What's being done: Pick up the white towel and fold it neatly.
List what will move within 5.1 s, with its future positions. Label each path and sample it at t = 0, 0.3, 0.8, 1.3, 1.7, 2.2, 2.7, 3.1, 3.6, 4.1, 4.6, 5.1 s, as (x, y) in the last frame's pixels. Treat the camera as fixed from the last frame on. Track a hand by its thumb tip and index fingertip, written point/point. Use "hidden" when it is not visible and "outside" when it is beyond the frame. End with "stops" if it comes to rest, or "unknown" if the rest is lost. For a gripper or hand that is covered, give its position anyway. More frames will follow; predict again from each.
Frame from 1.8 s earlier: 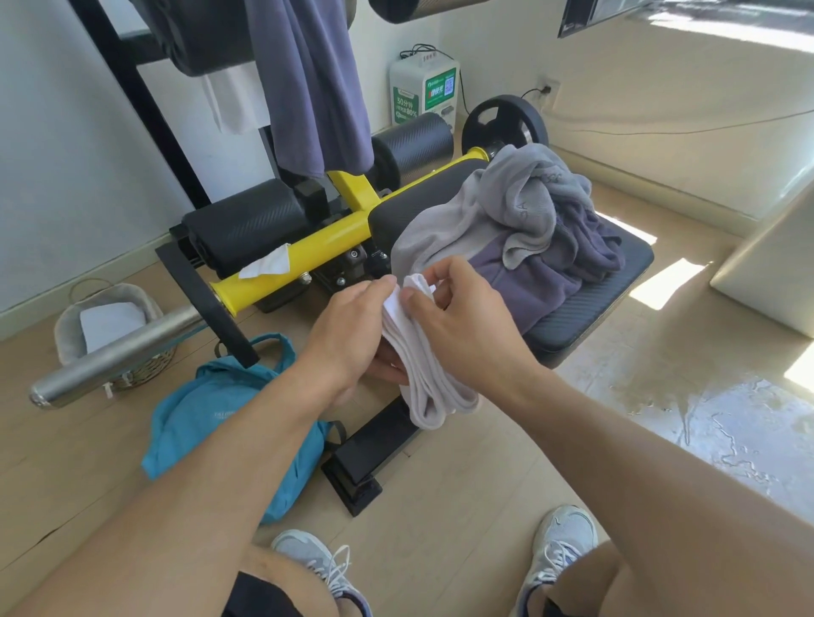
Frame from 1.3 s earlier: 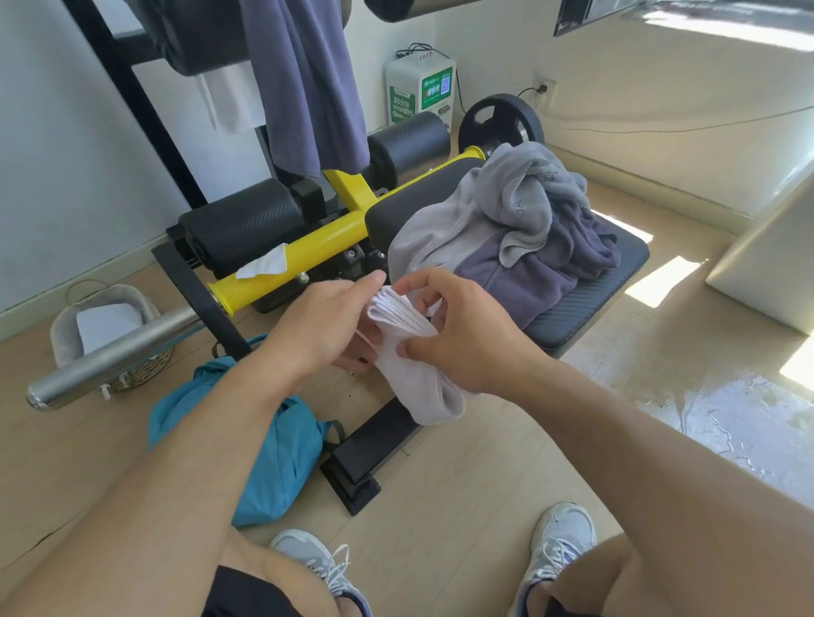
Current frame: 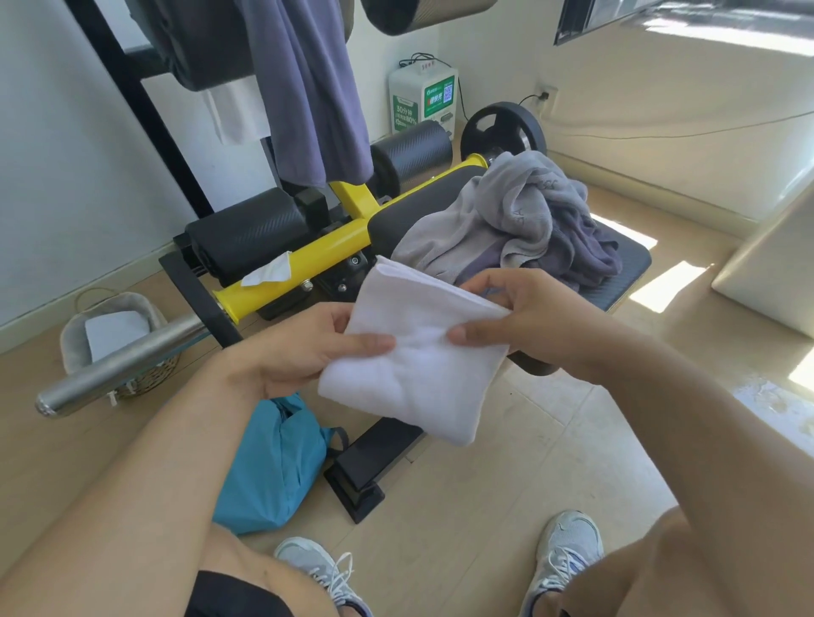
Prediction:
white towel: (417, 352) (404, 309) (407, 308) (411, 312) (419, 320) (422, 336) (414, 322) (410, 332) (407, 349) (385, 334) (391, 344) (373, 333)
left hand: (392, 343)/(404, 336) (381, 311)/(398, 289) (380, 315)/(391, 289) (361, 298)/(389, 292) (372, 268)/(411, 312) (385, 324)/(397, 315) (388, 287)/(393, 291) (374, 272)/(382, 271) (400, 315)/(392, 322) (374, 292)/(407, 313) (384, 331)/(383, 302) (366, 287)/(360, 291)
right hand: (449, 335)/(455, 310) (436, 300)/(422, 302) (443, 304)/(432, 269) (471, 302)/(437, 290) (493, 310)/(447, 325) (476, 326)/(430, 311) (424, 293)/(432, 269) (426, 300)/(421, 290) (417, 329)/(422, 274) (383, 355)/(386, 280) (410, 360)/(371, 290) (413, 376)/(379, 324)

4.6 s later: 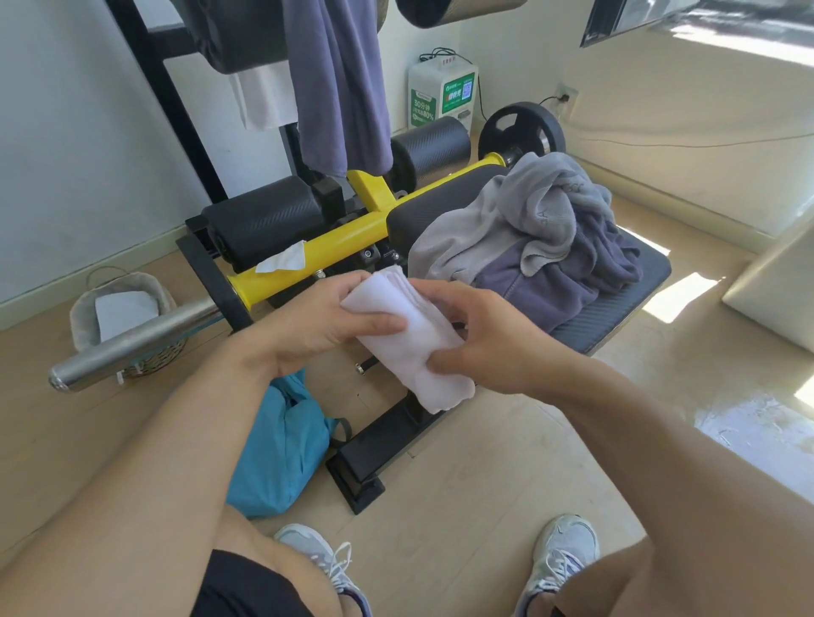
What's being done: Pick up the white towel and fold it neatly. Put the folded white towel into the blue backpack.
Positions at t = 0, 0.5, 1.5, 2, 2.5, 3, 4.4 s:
white towel: (410, 338) (391, 326) (375, 289) (360, 361) (292, 357) (326, 408) (231, 443)
blue backpack: (276, 445) (276, 445) (276, 445) (276, 445) (276, 445) (253, 443) (238, 449)
left hand: (405, 325)/(402, 296) (389, 280)/(380, 284) (350, 248)/(351, 257) (359, 273)/(362, 305) (281, 284)/(269, 321) (245, 353)/(244, 362) (176, 399)/(173, 413)
right hand: (428, 356)/(393, 284) (429, 372)/(397, 317) (442, 290)/(434, 302) (339, 336)/(366, 280) (279, 349)/(283, 316) (320, 411)/(331, 387) (251, 451)/(242, 437)

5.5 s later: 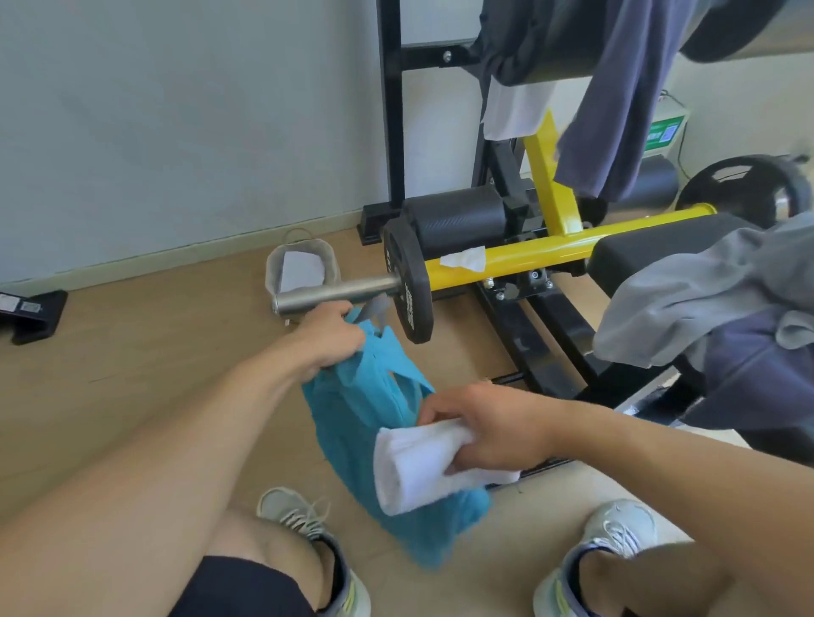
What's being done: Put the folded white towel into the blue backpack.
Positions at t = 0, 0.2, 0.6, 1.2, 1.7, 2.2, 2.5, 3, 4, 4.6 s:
white towel: (432, 466) (444, 358) (435, 349) (448, 367) (501, 342) (521, 386) (482, 422) (427, 414) (435, 416) hidden
blue backpack: (375, 420) (348, 412) (375, 429) (383, 439) (406, 399) (426, 422) (417, 430) (418, 423) (423, 430) (425, 442)
left hand: (351, 341)/(358, 334) (377, 339)/(376, 332) (392, 376)/(396, 373) (415, 389)/(422, 399) (349, 277)/(344, 302) (426, 353)/(415, 362) (435, 383)/(426, 366) (394, 389)/(397, 374) (419, 389)/(406, 354) (601, 338)/(604, 294)
right hand: (451, 457)/(427, 437) (444, 356)/(428, 356) (429, 348)/(422, 350) (449, 373)/(432, 355) (526, 353)/(512, 328) (518, 380)/(529, 365) (465, 404)/(487, 401) (425, 416)/(440, 418) (460, 427)/(458, 425) (766, 255)/(790, 207)

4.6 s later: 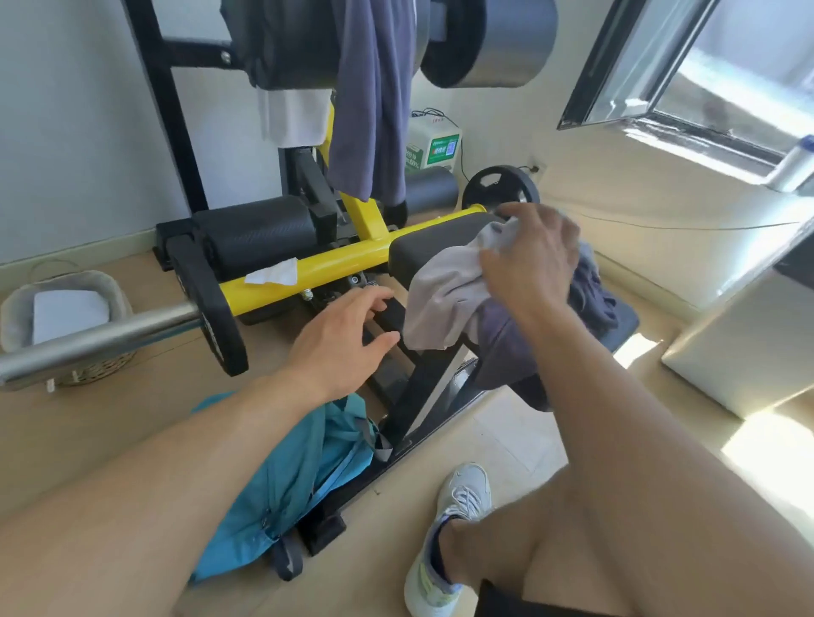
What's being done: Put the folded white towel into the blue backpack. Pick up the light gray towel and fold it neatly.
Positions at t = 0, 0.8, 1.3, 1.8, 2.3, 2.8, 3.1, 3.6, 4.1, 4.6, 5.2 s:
light gray towel: (464, 280) (515, 206) (451, 254) (367, 243) (328, 327) (313, 351) (308, 356) (286, 378) (314, 394) (286, 385) (260, 381)
dark purple towel: (547, 324) (532, 300) (506, 323) (501, 298) (508, 304) (500, 290) (513, 280) stops
left hand: (396, 332)/(393, 291) (502, 329)/(503, 282) (432, 258)/(443, 257) (304, 225)/(303, 224) (302, 246)/(318, 250) (320, 292)/(275, 288) (304, 287)/(270, 269) (254, 300)/(254, 308) (313, 333)/(308, 344) (235, 278)/(262, 302) (96, 266)/(126, 273)
right hand: (498, 242)/(506, 203) (583, 183)/(577, 194) (499, 300)/(512, 232) (560, 266)/(552, 238) (524, 251)/(521, 230) (468, 263)/(495, 227) (321, 357)/(314, 296) (301, 311)/(300, 312) (285, 305)/(292, 302) (314, 344)/(312, 351) (339, 385)/(316, 375)

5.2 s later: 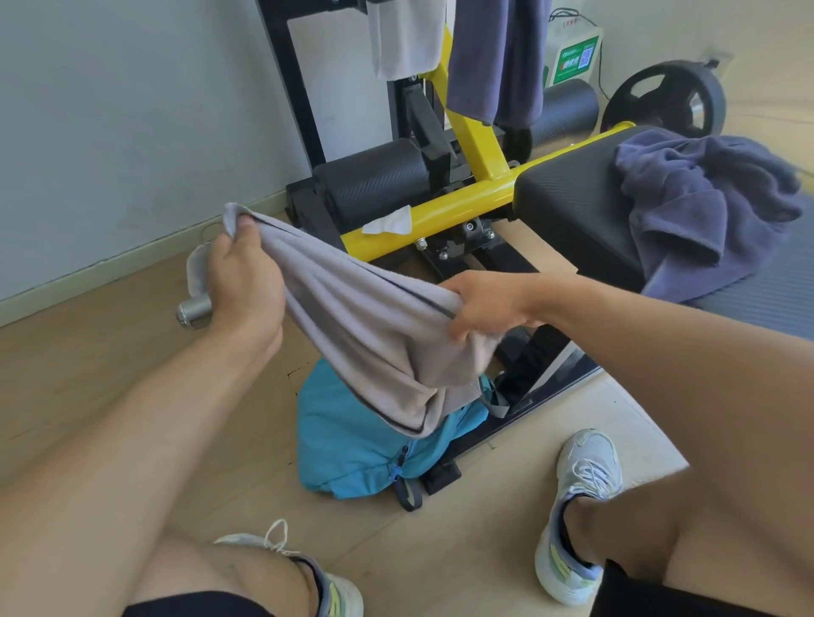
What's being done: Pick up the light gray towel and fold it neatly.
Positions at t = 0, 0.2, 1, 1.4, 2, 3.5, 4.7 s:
light gray towel: (382, 331) (376, 325) (400, 353) (398, 334) (420, 360) (421, 361) (412, 349)
left hand: (238, 218)/(261, 224) (252, 241)/(247, 223) (381, 231)/(358, 277) (211, 200)/(199, 260) (408, 271)/(401, 294) (395, 271)/(414, 274) (373, 257)/(383, 265)
right hand: (459, 338)/(434, 327) (478, 276)/(465, 266) (413, 307)/(412, 296) (491, 341)/(507, 325) (401, 258)/(391, 276) (418, 277)/(411, 288) (408, 270)/(412, 275)

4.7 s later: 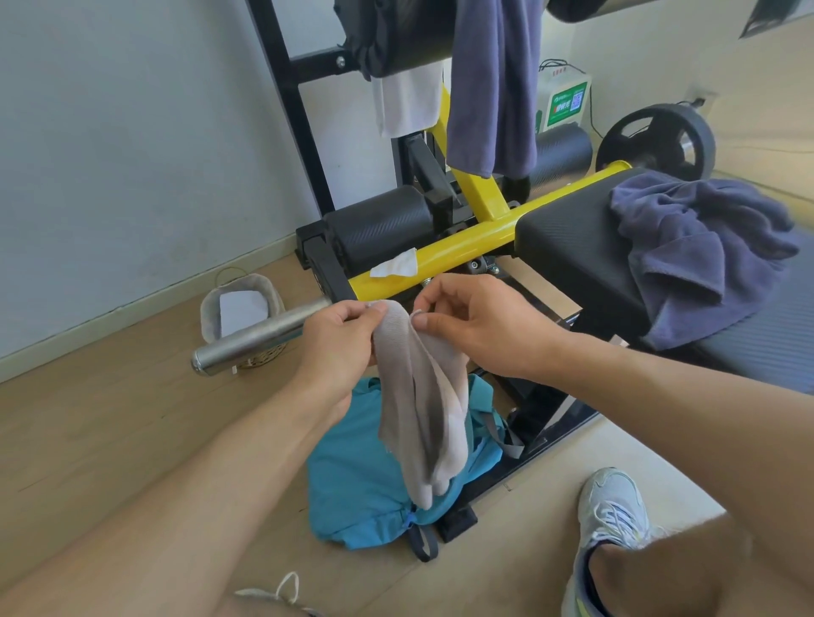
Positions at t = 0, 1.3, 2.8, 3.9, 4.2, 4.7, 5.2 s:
light gray towel: (422, 394) (445, 407) (385, 438) (392, 429) (410, 387) (394, 438) (364, 447)
left hand: (382, 304)/(391, 311) (439, 347)/(424, 337) (284, 324)/(279, 331) (294, 320)/(294, 336) (311, 315)/(315, 328) (392, 309)/(375, 338) (370, 320)/(355, 343)
right hand: (416, 319)/(420, 323) (420, 324)/(416, 321) (426, 474)/(440, 441) (489, 329)/(496, 344) (502, 341)/(475, 343) (423, 377)/(394, 367) (373, 597)/(351, 616)

